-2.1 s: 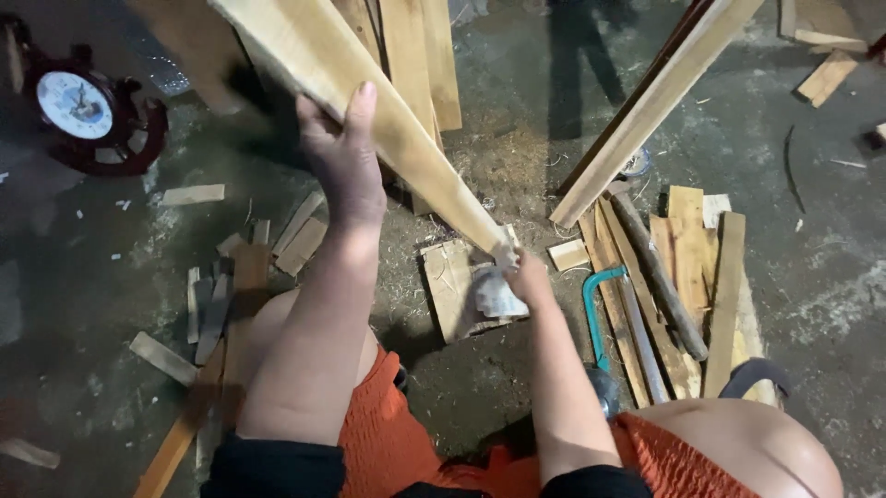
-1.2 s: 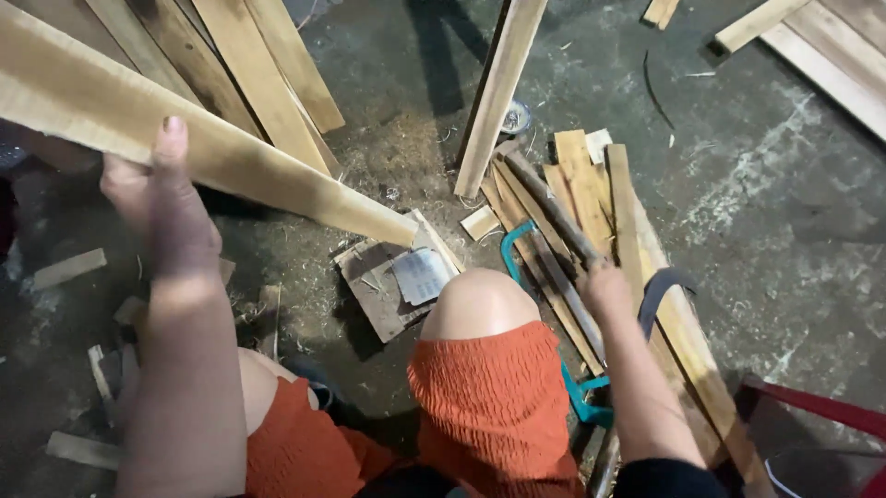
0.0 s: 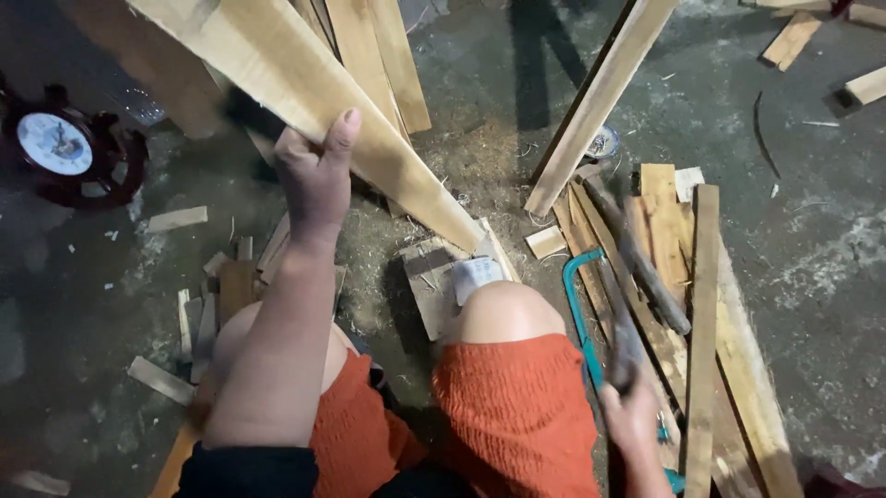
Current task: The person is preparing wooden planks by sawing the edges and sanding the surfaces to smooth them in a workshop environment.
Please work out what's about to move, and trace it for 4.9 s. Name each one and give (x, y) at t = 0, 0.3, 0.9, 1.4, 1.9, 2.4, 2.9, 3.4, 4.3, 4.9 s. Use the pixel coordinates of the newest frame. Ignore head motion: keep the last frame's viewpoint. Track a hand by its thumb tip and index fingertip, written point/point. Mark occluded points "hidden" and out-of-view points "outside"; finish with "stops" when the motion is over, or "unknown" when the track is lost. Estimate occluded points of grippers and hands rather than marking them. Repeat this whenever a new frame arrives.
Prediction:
long pale wooden plank: (346, 127) (322, 127) (306, 118) (303, 115) (292, 114) (295, 119) (285, 123) (290, 128) (300, 117) (323, 145)
curved sickle knife: (623, 311) (485, 240) (467, 236) (465, 237) (509, 234) (467, 241) (453, 243) (460, 238) (609, 288) (668, 322)
left hand: (349, 115)/(348, 142) (343, 127)/(334, 132) (337, 135)/(331, 144) (335, 134)/(330, 137) (325, 131)/(322, 133) (332, 136)/(326, 145) (319, 139)/(288, 152) (325, 141)/(309, 148) (325, 136)/(321, 135) (256, 93)/(267, 79)
right hand: (609, 390)/(628, 361) (524, 343)/(541, 301) (512, 332)/(530, 298) (513, 342)/(527, 304) (533, 339)/(549, 307) (512, 340)/(523, 297) (508, 327)/(513, 289) (512, 331)/(517, 291) (602, 353)/(632, 320) (717, 375)/(727, 393)

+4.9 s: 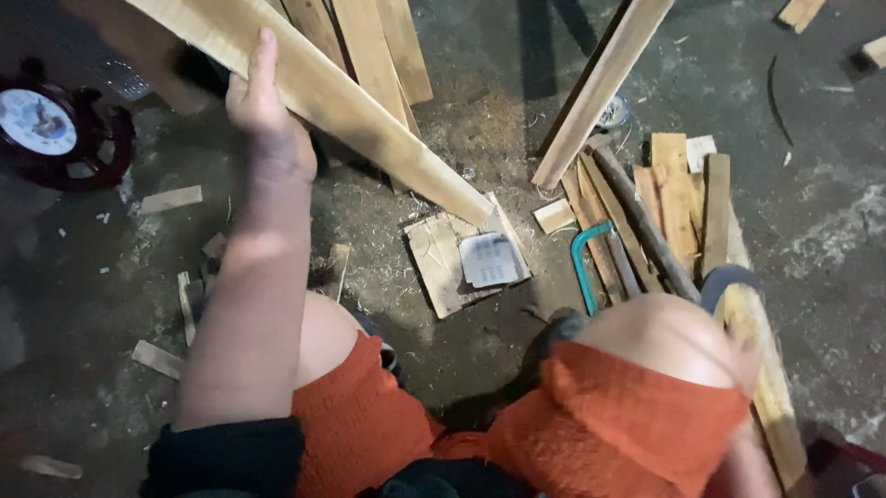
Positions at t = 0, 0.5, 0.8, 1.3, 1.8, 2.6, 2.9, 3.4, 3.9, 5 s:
long pale wooden plank: (332, 104) (304, 74) (300, 73) (266, 84) (257, 84) (267, 89) (264, 89) (269, 98) (273, 81) (291, 88)
piece of sandpaper: (490, 259) (490, 259) (487, 255) (479, 209) (397, 162) (460, 195) (448, 189) (468, 206) (399, 153) (479, 217)
left hand: (260, 44)/(271, 30) (258, 41)/(265, 26) (276, 46)/(277, 19) (212, 43)/(257, 31) (222, 47)/(263, 43) (229, 56)/(262, 46) (238, 56)/(268, 45) (230, 49)/(255, 45) (262, 61)/(291, 42) (265, 56)/(287, 33)
right hand: (733, 340)/(742, 358) (542, 253)/(550, 237) (490, 277)/(475, 261) (496, 212)/(492, 205) (398, 204)/(385, 175) (456, 220)/(456, 212) (441, 210)/(440, 202) (459, 227)/(464, 208) (396, 200)/(385, 169) (484, 222)/(481, 221)

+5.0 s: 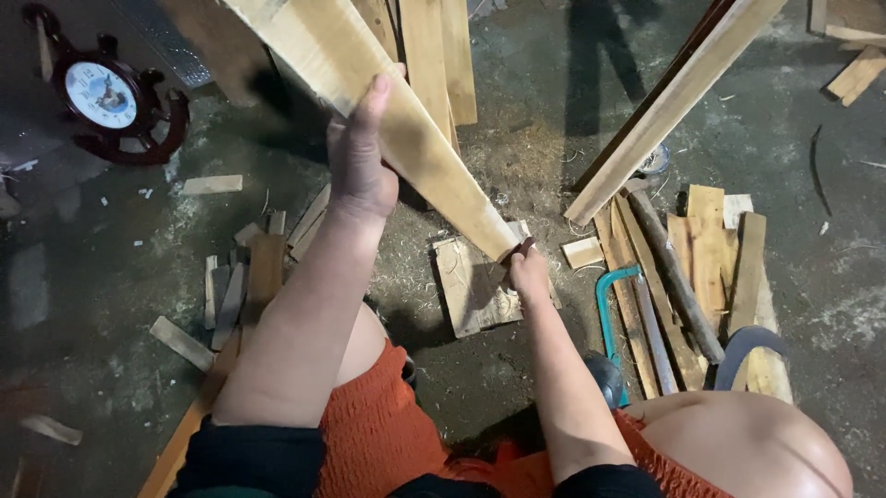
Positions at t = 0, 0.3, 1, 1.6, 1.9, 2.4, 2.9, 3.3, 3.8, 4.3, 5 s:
long pale wooden plank: (395, 122) (385, 120) (363, 132) (357, 124) (358, 130) (369, 115) (376, 104) (405, 91) (341, 119) (333, 124) (349, 109)
piece of sandpaper: (519, 255) (513, 218) (508, 233) (474, 200) (506, 244) (513, 221) (489, 205) (516, 229) (557, 213) (576, 209) (507, 177)
left hand: (383, 92)/(398, 71) (347, 87)/(361, 119) (347, 79)/(276, 59) (343, 100)/(356, 69) (348, 114)/(340, 60) (371, 123)/(376, 57) (397, 118)/(419, 70) (467, 142)/(472, 135) (326, 98)/(384, 83) (298, 104)/(362, 88) (355, 107)/(395, 96)
right hand: (522, 259)/(517, 258) (513, 233)/(511, 222) (510, 249)/(510, 249) (472, 237)/(467, 213) (497, 260)/(498, 263) (492, 241)/(503, 222) (457, 230)/(474, 185) (489, 232)/(498, 220) (529, 223)/(534, 210) (554, 221)/(559, 205) (482, 210)/(481, 169)

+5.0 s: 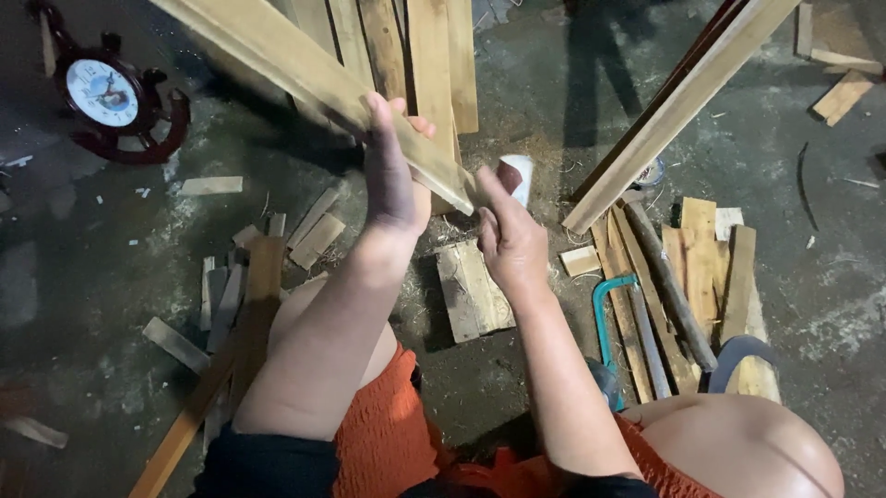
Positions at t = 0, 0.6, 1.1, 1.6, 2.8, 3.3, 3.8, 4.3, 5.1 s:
long pale wooden plank: (360, 111) (367, 96) (369, 98) (367, 99) (374, 106) (362, 105) (363, 106) (371, 109) (381, 109)
piece of sandpaper: (512, 181) (511, 188) (513, 191) (512, 190) (506, 194) (498, 190) (492, 190) (503, 197) (491, 195)
left hand: (369, 108)/(404, 100) (399, 106)/(404, 111) (402, 107)/(401, 119) (394, 98)/(395, 110) (402, 94)/(411, 119) (393, 101)/(392, 127) (405, 101)/(405, 130) (410, 109)/(407, 137) (423, 109)/(411, 132)
right hand: (487, 213)/(488, 173) (471, 216)/(474, 213) (462, 221)/(470, 212) (483, 215)/(486, 212) (476, 222)/(474, 224) (465, 222)/(468, 216) (451, 226)/(466, 222) (472, 224)/(473, 221) (462, 226)/(464, 224)

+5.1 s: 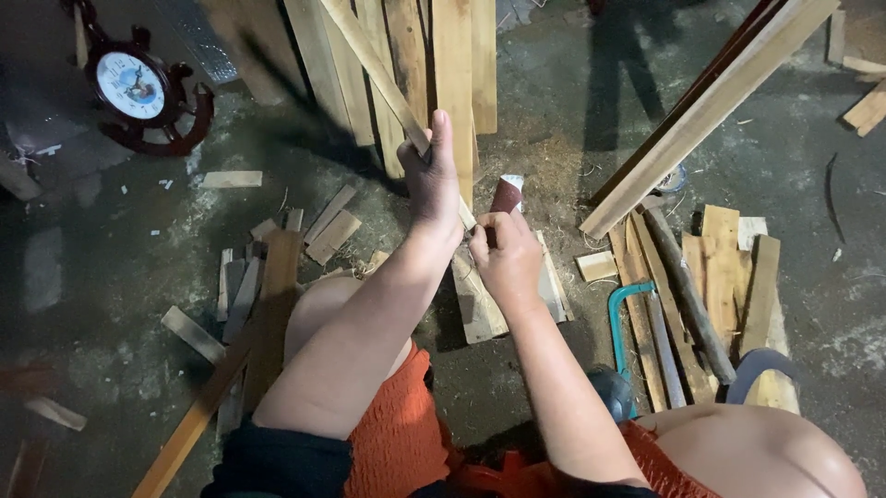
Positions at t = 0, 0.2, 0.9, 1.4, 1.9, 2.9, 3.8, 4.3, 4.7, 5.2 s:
long pale wooden plank: (401, 108) (404, 108) (400, 104) (392, 101) (373, 98) (393, 121) (398, 109) (416, 107) (523, 98) (566, 143)
piece of sandpaper: (508, 196) (512, 198) (518, 196) (508, 198) (496, 196) (518, 235) (510, 224) (515, 257) (525, 244) (508, 230)
left hand: (444, 109)/(430, 131) (442, 117)/(446, 160) (438, 109)/(416, 136) (424, 99)/(391, 108) (406, 103)/(423, 106) (419, 106)/(412, 96) (454, 129)/(445, 116) (479, 161)/(449, 160) (515, 183)/(497, 154) (507, 174)/(513, 159)
right hand: (478, 226)/(480, 225) (481, 227)/(482, 224) (491, 222)/(490, 219) (494, 222)/(537, 171) (482, 241)/(477, 195) (495, 259)/(503, 228) (484, 251)/(491, 206) (505, 272)/(512, 248) (520, 259)/(522, 242) (501, 234)/(507, 204)

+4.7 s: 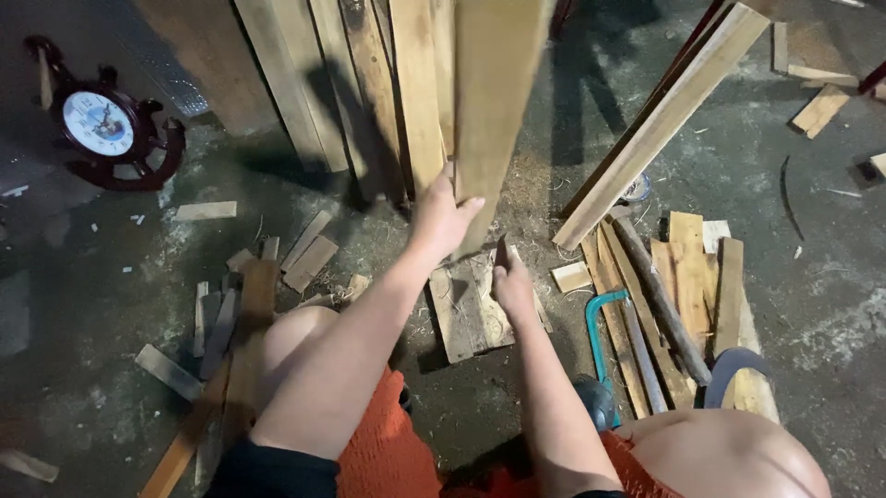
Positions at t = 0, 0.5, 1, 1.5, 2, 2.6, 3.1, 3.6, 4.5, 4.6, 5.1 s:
long pale wooden plank: (487, 118) (529, 159) (458, 218) (495, 209) (501, 207) (436, 195) (331, 155) (352, 144) (354, 129) (349, 129) (343, 133)
piece of sandpaper: (503, 256) (482, 244) (473, 257) (489, 239) (484, 240) (464, 249) (474, 301) (531, 254) (457, 227) (454, 224) (477, 235)
left hand: (485, 199)/(467, 171) (475, 191)/(481, 176) (477, 224)/(475, 213) (389, 154)/(280, 114) (303, 142)/(239, 170) (319, 131)/(372, 111) (248, 92)/(296, 73) (321, 113)/(343, 78) (355, 120)/(377, 111) (352, 119)/(375, 110) (352, 115)/(367, 113)
right hand: (499, 271)/(500, 254) (475, 249)/(480, 219) (483, 252)/(486, 251) (510, 243)/(515, 245) (501, 244)/(515, 251) (469, 254)/(478, 251) (496, 314)/(487, 317) (524, 241)/(518, 263) (440, 263)/(437, 232) (436, 262)/(438, 229) (469, 272)/(466, 232)

